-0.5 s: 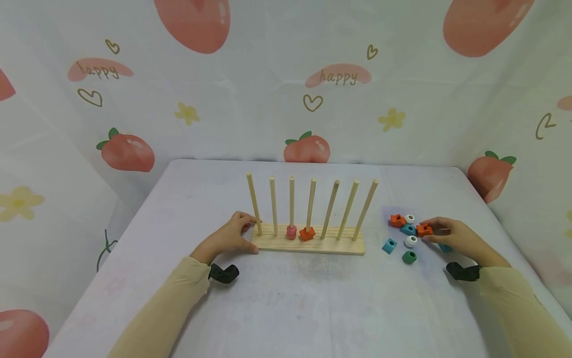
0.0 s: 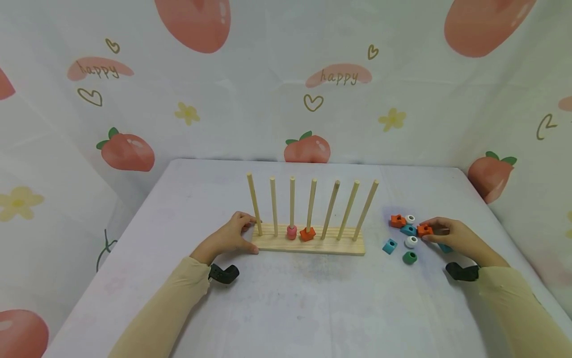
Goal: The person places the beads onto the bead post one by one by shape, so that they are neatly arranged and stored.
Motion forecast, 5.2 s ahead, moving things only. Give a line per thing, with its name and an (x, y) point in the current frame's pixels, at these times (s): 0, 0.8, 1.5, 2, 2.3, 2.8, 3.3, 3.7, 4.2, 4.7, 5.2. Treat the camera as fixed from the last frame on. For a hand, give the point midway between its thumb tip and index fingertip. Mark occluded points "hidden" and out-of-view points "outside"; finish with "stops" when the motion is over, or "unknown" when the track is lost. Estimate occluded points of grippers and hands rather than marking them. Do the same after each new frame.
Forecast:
orange star-shaped bead: (425, 230) (429, 225) (430, 213) (420, 211) (415, 209) (406, 204) (398, 200) (379, 199) (360, 198) (335, 187) (321, 172)
right hand: (421, 233) (425, 229) (427, 216) (418, 212) (413, 212) (404, 207) (396, 205) (379, 204) (357, 202) (333, 190) (317, 173)

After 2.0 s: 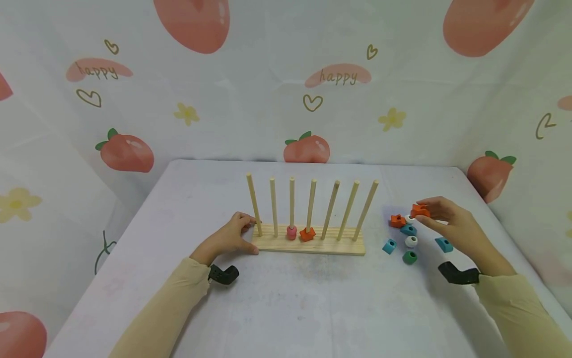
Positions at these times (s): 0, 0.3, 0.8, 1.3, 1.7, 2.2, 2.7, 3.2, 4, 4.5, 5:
orange star-shaped bead: (420, 211) (415, 209) (406, 203) (398, 200) (379, 199) (359, 198) (335, 187) (320, 172) (315, 176) (308, 227) (308, 227)
right hand: (418, 212) (412, 212) (404, 207) (396, 205) (379, 203) (357, 202) (332, 190) (316, 173) (311, 177) stops

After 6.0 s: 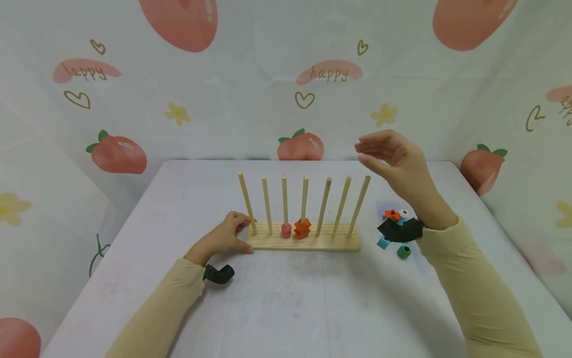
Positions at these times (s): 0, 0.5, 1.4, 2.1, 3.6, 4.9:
orange star-shaped bead: (391, 215) (391, 215) (391, 215) (391, 215) (392, 213) (396, 175)
right hand: (359, 149) (388, 155) (389, 184) (388, 204) (389, 218) (392, 176)

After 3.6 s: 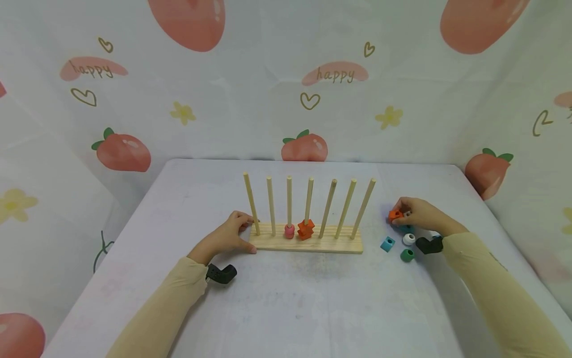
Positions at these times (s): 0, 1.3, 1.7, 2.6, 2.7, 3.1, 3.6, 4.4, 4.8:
orange star-shaped bead: (396, 216) (402, 177) (401, 166) (348, 165) (341, 164) (323, 166) (314, 172) (307, 219) (307, 219)
right hand: (392, 220) (397, 178) (396, 166) (345, 164) (338, 164) (318, 167) (308, 173) stops

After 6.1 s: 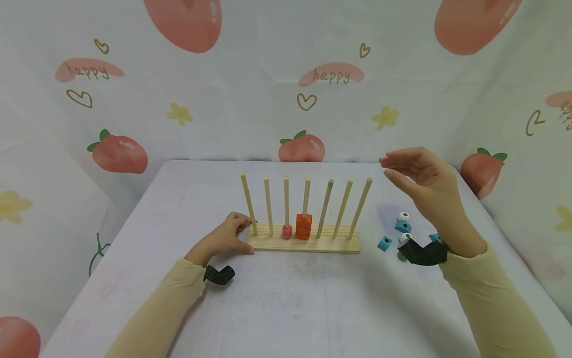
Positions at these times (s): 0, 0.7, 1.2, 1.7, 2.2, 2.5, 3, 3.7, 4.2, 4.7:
green rounded bead: (401, 257) (401, 257) (401, 257) (401, 257) (401, 257) (401, 257) (401, 257) (404, 252) (399, 236) (394, 218)
right hand: (387, 165) (394, 207) (394, 234) (406, 244) (406, 256) (405, 257) (404, 259) (401, 256) (396, 238) (391, 221)

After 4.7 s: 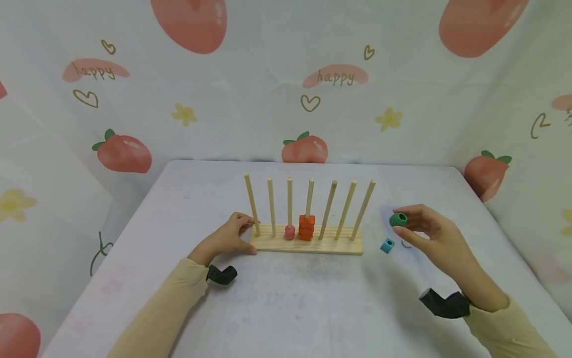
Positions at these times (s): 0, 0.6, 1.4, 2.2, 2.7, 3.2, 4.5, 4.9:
green rounded bead: (398, 220) (386, 200) (354, 173) (337, 175) (336, 177) (321, 235) stops
right hand: (394, 223) (382, 203) (352, 176) (334, 177) (332, 181) (332, 180) (399, 172) (414, 194)

